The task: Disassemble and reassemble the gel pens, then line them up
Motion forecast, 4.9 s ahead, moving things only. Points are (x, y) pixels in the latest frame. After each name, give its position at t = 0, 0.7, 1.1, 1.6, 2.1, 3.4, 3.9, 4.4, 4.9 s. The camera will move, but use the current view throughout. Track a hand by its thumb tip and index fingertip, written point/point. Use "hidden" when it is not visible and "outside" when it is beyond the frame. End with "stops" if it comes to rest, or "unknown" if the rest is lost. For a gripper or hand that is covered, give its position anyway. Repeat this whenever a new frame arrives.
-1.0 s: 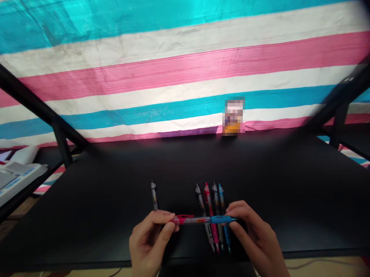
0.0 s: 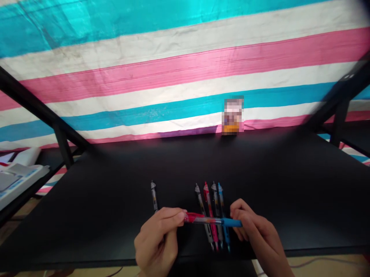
red pen with blue grip: (212, 221) (184, 206) (159, 200) (153, 202) (157, 206) (156, 212) (157, 200) stops
gray gel pen: (203, 214) (203, 214) (203, 214) (203, 214) (203, 214) (203, 214) (203, 215) (202, 223) (205, 220)
left hand: (176, 219)/(187, 224) (173, 194)/(153, 175) (159, 181)/(152, 170) (157, 184)/(146, 172) (159, 185)/(148, 179) (156, 192)/(160, 178) (196, 230)/(213, 223) (199, 223)/(208, 224) (192, 217)/(203, 218)
right hand: (243, 213)/(248, 244) (225, 233)/(224, 227) (228, 229)/(226, 229) (230, 228)/(228, 228) (230, 228)/(228, 230) (233, 228)/(230, 230) (242, 221)/(240, 227) (223, 230)/(220, 225) (231, 217)/(229, 235)

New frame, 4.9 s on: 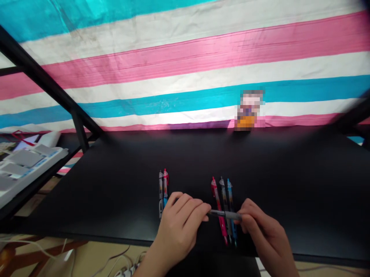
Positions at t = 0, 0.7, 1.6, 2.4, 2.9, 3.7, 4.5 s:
gray gel pen: (213, 212) (222, 210) (219, 214) (218, 212) (217, 212) (224, 210) (214, 208)
left hand: (201, 208)/(211, 210) (194, 207)/(196, 202) (185, 210)/(184, 209) (183, 208)/(183, 209) (182, 209)/(182, 209) (176, 203)/(177, 207) (181, 202)/(182, 206)
right hand: (240, 213)/(236, 229) (255, 207)/(253, 238) (255, 214)/(251, 227) (259, 214)/(252, 224) (252, 207)/(251, 232) (282, 214)/(281, 215) (246, 215)/(241, 213)

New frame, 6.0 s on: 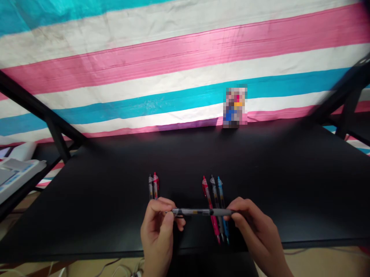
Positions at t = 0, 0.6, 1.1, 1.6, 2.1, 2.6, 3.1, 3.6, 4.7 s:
gray gel pen: (203, 212) (203, 211) (202, 213) (205, 213) (191, 207) (153, 205) (162, 197) (166, 196) (160, 196)
left hand: (168, 209)/(169, 213) (168, 209)/(168, 212) (171, 209)/(171, 210) (171, 216)/(174, 214) (175, 199)/(157, 182) (149, 184)/(141, 169) (157, 180)/(148, 171) (162, 177)/(151, 170) (155, 176)/(144, 169)
right hand: (233, 212)/(230, 221) (230, 216)/(229, 211) (234, 210)/(237, 233) (235, 207)/(240, 233) (238, 208)/(221, 215) (242, 204)/(232, 209) (242, 205)/(233, 214) (241, 207)/(235, 216) (244, 208)/(238, 217)

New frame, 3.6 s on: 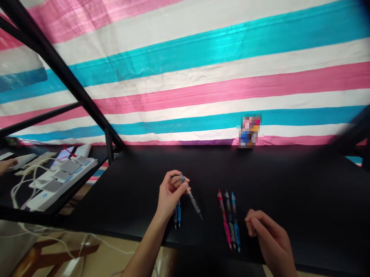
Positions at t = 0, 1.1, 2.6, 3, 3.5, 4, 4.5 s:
gray gel pen: (191, 197) (186, 197) (187, 197) (187, 198) (180, 195) (182, 190) (183, 188)
left hand: (189, 182)/(180, 175) (184, 181)/(175, 174) (183, 180)/(172, 181) (184, 181)/(176, 178) (180, 172)/(181, 173) (175, 166)/(170, 184) (171, 166)/(172, 182)

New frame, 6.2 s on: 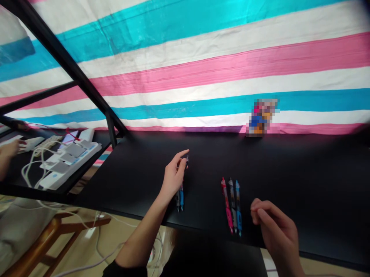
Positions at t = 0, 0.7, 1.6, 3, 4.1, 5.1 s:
gray gel pen: (185, 174) (186, 188) (199, 173) stops
left hand: (188, 160)/(189, 153) (185, 168)/(189, 165) (219, 198)/(221, 202) (204, 195)/(210, 191) (202, 192)/(202, 191) (199, 191)/(201, 190)
right hand: (259, 209)/(254, 214) (259, 208)/(253, 214) (253, 207)/(247, 210) (251, 201)/(250, 219) (255, 202)/(250, 213) (253, 204)/(251, 205)

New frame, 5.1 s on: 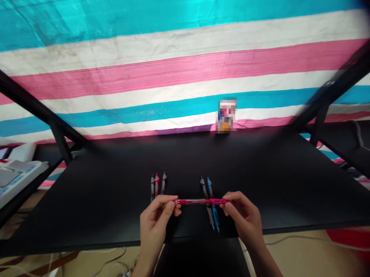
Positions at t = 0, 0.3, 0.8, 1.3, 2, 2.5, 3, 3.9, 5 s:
pink gel pen: (201, 202) (201, 200) (201, 201) (202, 201) (204, 204) (200, 202) (199, 199) (195, 201) (191, 190)
left hand: (173, 201)/(176, 200) (167, 201)/(170, 198) (161, 199)/(165, 196) (162, 199)/(166, 197) (175, 203)/(178, 203) (171, 200)/(174, 200) (171, 199)/(174, 199) (168, 199)/(171, 198) (184, 183)/(168, 168)
right hand: (225, 202)/(224, 202) (229, 202)/(229, 200) (239, 200)/(238, 199) (244, 201)/(242, 201) (232, 205)/(229, 205) (221, 204)/(217, 205) (222, 200)/(218, 201) (218, 202)/(216, 208) (212, 206)/(211, 210)

